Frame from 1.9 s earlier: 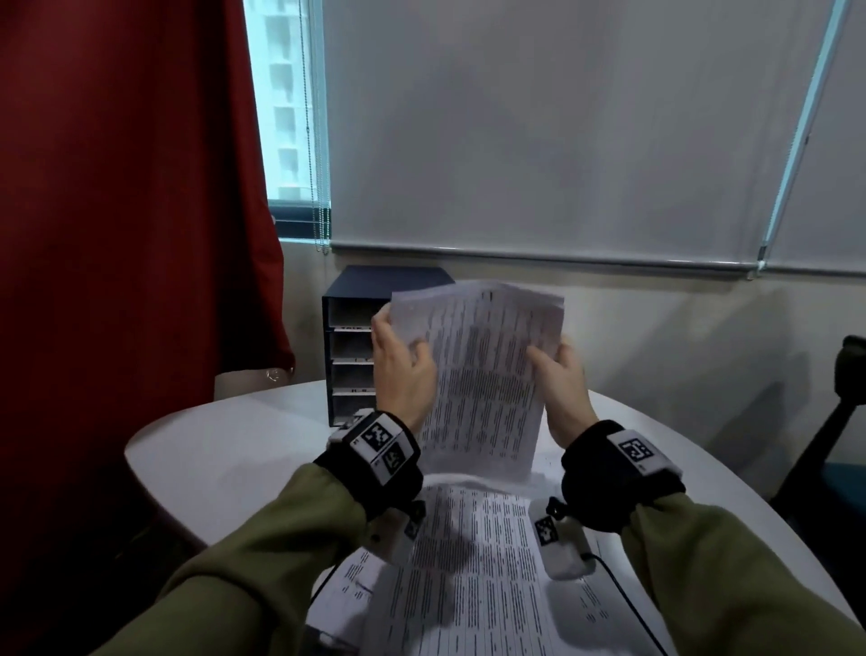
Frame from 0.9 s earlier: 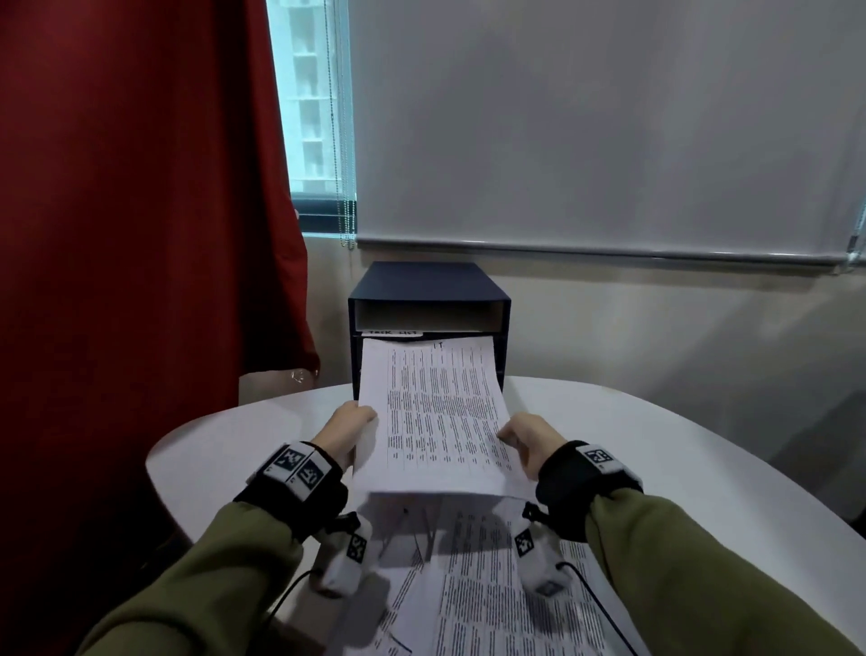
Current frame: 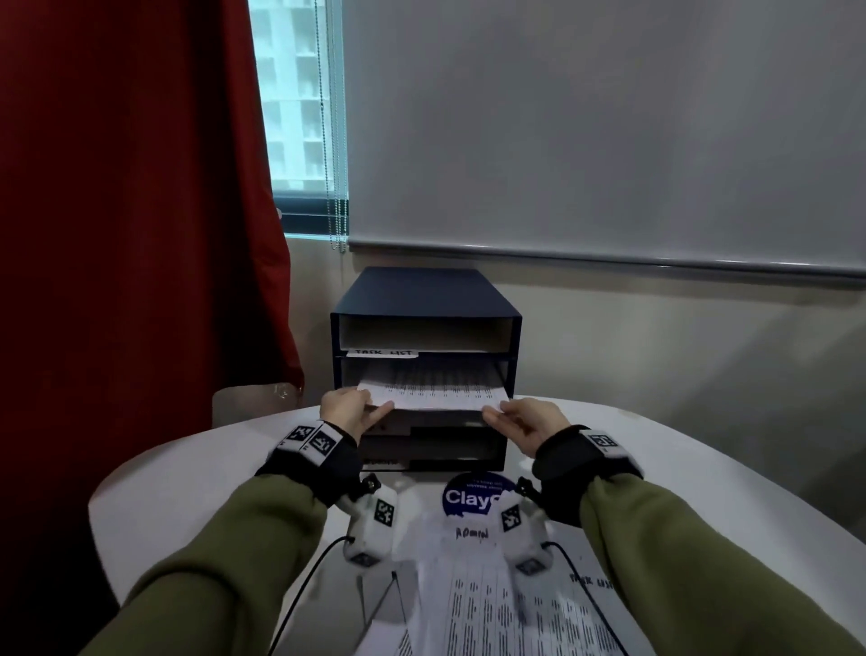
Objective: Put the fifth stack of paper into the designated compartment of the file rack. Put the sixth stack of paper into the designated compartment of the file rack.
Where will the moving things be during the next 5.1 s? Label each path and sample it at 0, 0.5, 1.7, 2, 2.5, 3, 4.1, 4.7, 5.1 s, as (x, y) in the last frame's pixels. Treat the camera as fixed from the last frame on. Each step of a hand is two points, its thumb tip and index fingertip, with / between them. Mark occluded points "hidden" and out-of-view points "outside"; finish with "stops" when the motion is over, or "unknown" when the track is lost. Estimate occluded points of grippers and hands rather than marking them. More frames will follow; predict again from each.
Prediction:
paper stack marked Task List: (521, 615) (521, 615) outside outside outside outside outside outside outside
printed sheet marked H.R.: hidden hidden hidden hidden (559, 560) (559, 560) (565, 561) (574, 583) (574, 583)
left hand: (370, 405)/(367, 395) (361, 394)/(358, 377) (456, 527)/(470, 517) (463, 557)/(475, 566) (445, 550)/(464, 525) (461, 560)/(461, 551) (493, 545)/(506, 547) (466, 550)/(470, 549) (459, 521)/(462, 526)
right hand: (503, 410)/(500, 408) (505, 398)/(498, 392) (660, 644)/(659, 629) (684, 651)/(657, 622) outside/(674, 641) outside/(671, 648) (657, 627)/(652, 620) outside (675, 655)/(675, 654)

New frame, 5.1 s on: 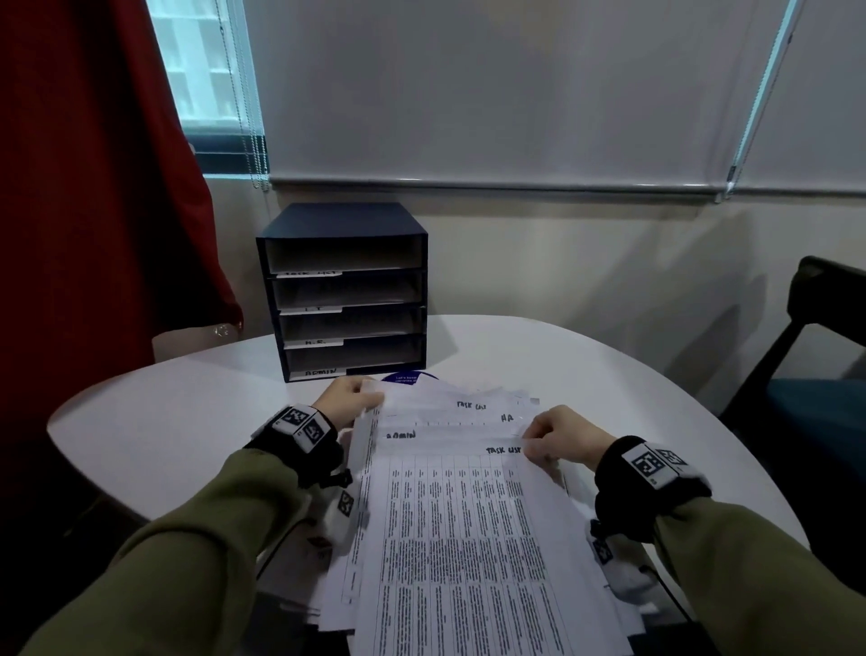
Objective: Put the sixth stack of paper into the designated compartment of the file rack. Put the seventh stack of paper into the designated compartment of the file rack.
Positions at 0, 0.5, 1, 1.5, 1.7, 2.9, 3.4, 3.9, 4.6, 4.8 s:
paper stack marked Task List: (463, 548) (442, 400) (426, 315) (423, 350) (402, 351) (348, 257) stops
paper stack marked Admin: hidden hidden (463, 495) (463, 495) (463, 495) (463, 495) (463, 495) (488, 525) (484, 536) (479, 534)
left hand: (381, 393)/(384, 395) (309, 234)/(321, 245) (353, 238)/(329, 202) (362, 378)/(339, 349) (333, 364)/(338, 343) (299, 262)/(300, 258) (381, 380)/(385, 380) (387, 430)/(393, 411) (398, 411)/(410, 406) (409, 416)/(415, 417)
right hand: (532, 455)/(530, 452) (519, 322)/(517, 318) (518, 209)/(531, 201) (487, 392)/(480, 376) (483, 372)/(469, 362) (403, 260)/(397, 262) (466, 376)/(464, 384) (550, 467)/(543, 445) (538, 453)/(535, 445) (535, 446)/(534, 438)

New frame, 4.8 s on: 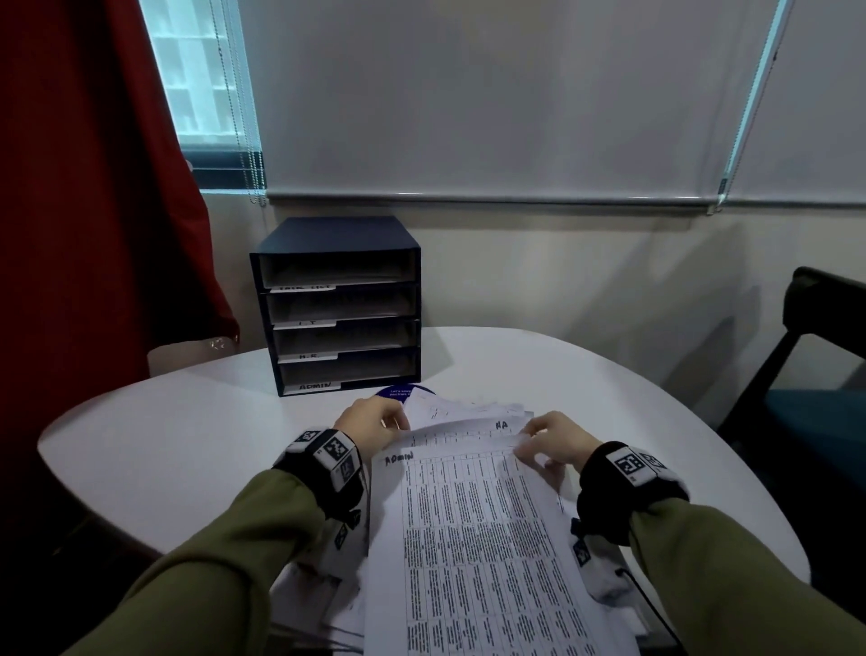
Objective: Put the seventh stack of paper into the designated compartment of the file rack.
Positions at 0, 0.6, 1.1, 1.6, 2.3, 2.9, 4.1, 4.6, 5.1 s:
paper stack marked Admin: (476, 551) (490, 562) (486, 559) (448, 474) (431, 307) (425, 360) (350, 383) (351, 372) (348, 373)
printed sheet marked H.R.: (460, 433) (463, 515) stops
left hand: (402, 431)/(408, 432) (376, 440)/(390, 434) (388, 426)/(388, 424) (347, 298)/(352, 301) (354, 247)/(325, 218) (356, 399)/(351, 368) (293, 402)/(298, 388) (300, 377)/(304, 367) (394, 426)/(393, 423)
right hand: (529, 461)/(528, 453) (522, 467)/(525, 465) (519, 461)/(523, 462) (517, 426)/(518, 426) (519, 218)/(531, 222) (474, 401)/(469, 381) (395, 385)/(399, 395) (401, 366)/(395, 365) (498, 417)/(497, 425)

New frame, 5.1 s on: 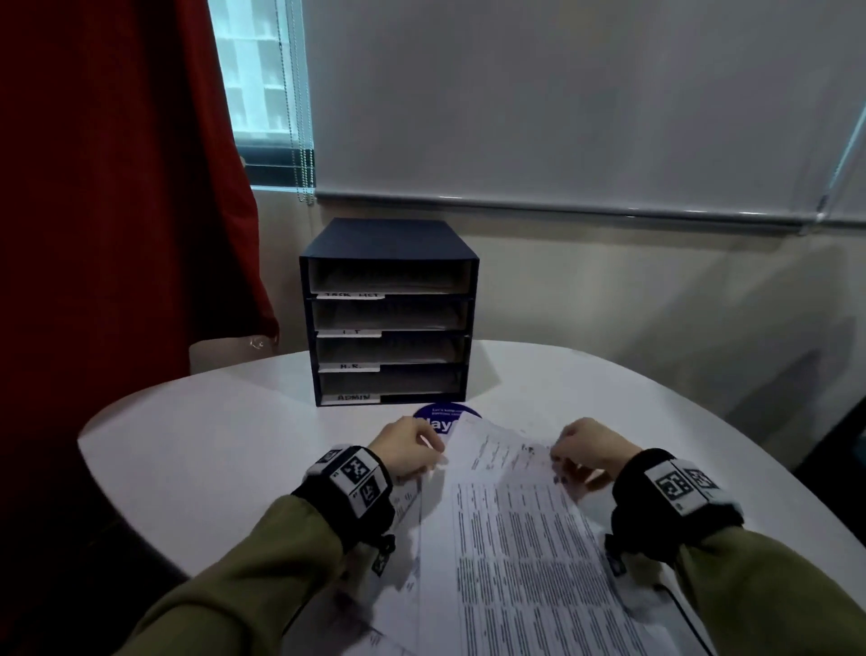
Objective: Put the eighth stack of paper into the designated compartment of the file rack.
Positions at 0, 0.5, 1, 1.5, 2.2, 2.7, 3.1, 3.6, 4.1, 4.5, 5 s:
paper stack marked I.T.: (494, 453) (494, 453) (494, 453) (525, 455) (479, 499) (479, 502) (483, 490) (458, 515) (451, 514) (464, 508) (469, 487)
printed sheet marked H.R.: (521, 568) (521, 568) (517, 565) (499, 578) (465, 608) (463, 617) (464, 614) (425, 628) (420, 632) (427, 622) (441, 616)
printed sheet marked Task List: hidden hidden hidden hidden hidden (547, 484) (516, 464) (491, 489) (485, 490) (498, 486) (495, 471)
left hand: (442, 457)/(441, 453) (446, 505)/(455, 467) (464, 444)/(482, 447) (465, 412)/(471, 413) (401, 513)/(402, 493) (400, 521)/(398, 504) (407, 508)/(419, 488) (375, 519)/(389, 502) (372, 524)/(388, 499) (383, 516)/(395, 494) (387, 508)/(400, 487)
right hand: (559, 456)/(557, 466) (596, 517)/(592, 488) (598, 494)/(596, 493) (613, 524)/(614, 516) (595, 506)/(579, 492) (598, 499)/(591, 490) (574, 475)/(578, 478) (557, 481)/(550, 474) (539, 480)/(533, 464) (610, 484)/(613, 479) (608, 501)/(603, 488)

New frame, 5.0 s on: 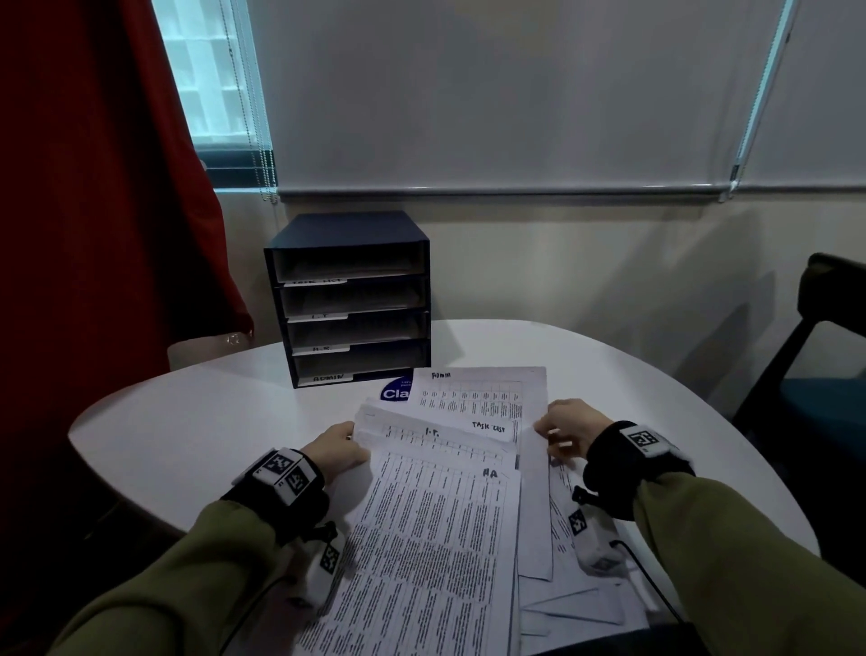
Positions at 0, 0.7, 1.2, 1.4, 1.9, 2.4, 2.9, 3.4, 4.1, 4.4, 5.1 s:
paper stack marked I.T.: (433, 441) (417, 439) (372, 429) (378, 428) (515, 402) (519, 404) (541, 296) (477, 290) (445, 350) (436, 359) (379, 375)
printed sheet marked H.R.: (417, 555) (407, 553) (369, 543) (376, 544) (414, 538) (419, 540) (408, 478) (406, 502) stops
printed sheet marked Task List: (453, 423) (434, 410) (383, 400) (384, 399) (427, 405) (450, 414) hidden hidden hidden hidden hidden
printed sheet marked Admin: (487, 399) (434, 390) (380, 377) (384, 377) (423, 383) (431, 399) stops
left hand: (359, 462)/(371, 445) (346, 463)/(354, 458) (304, 462)/(314, 434) (307, 462)/(317, 436) (346, 456)/(356, 440) (376, 429)/(386, 419) (373, 339)/(375, 337) (406, 205)/(394, 200) (383, 268)/(333, 221) (380, 380)/(356, 353) (305, 398)/(316, 395)
right hand: (550, 437)/(545, 427) (510, 439)/(505, 436) (493, 452)/(496, 441) (490, 431)/(483, 416) (554, 379)/(550, 373) (555, 386)/(545, 370) (623, 258)/(631, 251) (561, 228)/(562, 200) (495, 294)/(492, 288) (493, 372)/(500, 364) (451, 399)/(438, 390)

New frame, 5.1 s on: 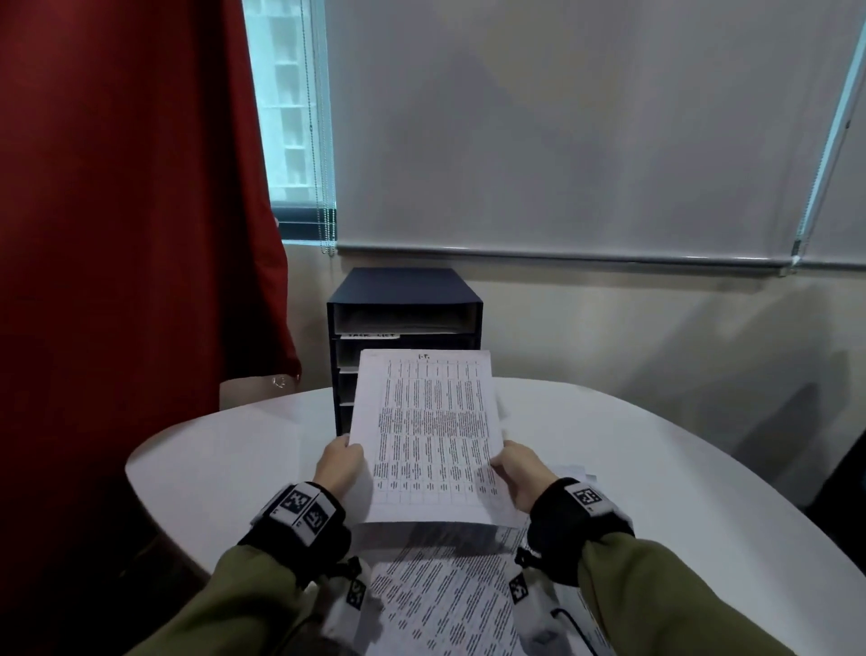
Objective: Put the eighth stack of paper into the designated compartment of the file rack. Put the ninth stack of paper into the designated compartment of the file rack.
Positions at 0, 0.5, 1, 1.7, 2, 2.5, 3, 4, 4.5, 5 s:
paper stack marked I.T.: (428, 436) (416, 394) (409, 356) stops
printed sheet marked H.R.: (440, 595) (440, 595) (440, 595) (440, 595) (466, 585) (461, 594) (472, 610) (461, 612) (438, 633) (446, 631)
printed sheet marked Task List: hidden hidden hidden hidden hidden hidden (494, 493) (506, 504) (489, 532) (488, 520)
printed sheet marked Admin: (482, 466) (482, 466) (482, 466) (482, 466) (482, 466) (482, 466) (482, 466) (492, 473) (468, 496) (467, 489)
printed sheet marked Task List: hidden hidden hidden hidden hidden hidden hidden hidden (513, 492) (499, 471)
left hand: (353, 454)/(363, 451) (357, 428)/(369, 419) (366, 364)/(369, 357) (413, 481)/(408, 472) (416, 508)/(411, 490) (409, 494)/(404, 469) (423, 503)/(416, 473) (412, 519)/(423, 505) (388, 540)/(394, 500) (388, 539)/(401, 512)
right hand: (499, 466)/(485, 455) (476, 415)/(468, 416) (463, 372)/(460, 372) (547, 477)/(546, 476) (556, 536)/(560, 514) (565, 532)/(548, 525) (556, 537)/(546, 519) (567, 491)/(569, 484) (595, 500)/(573, 498) (555, 475)/(564, 475)

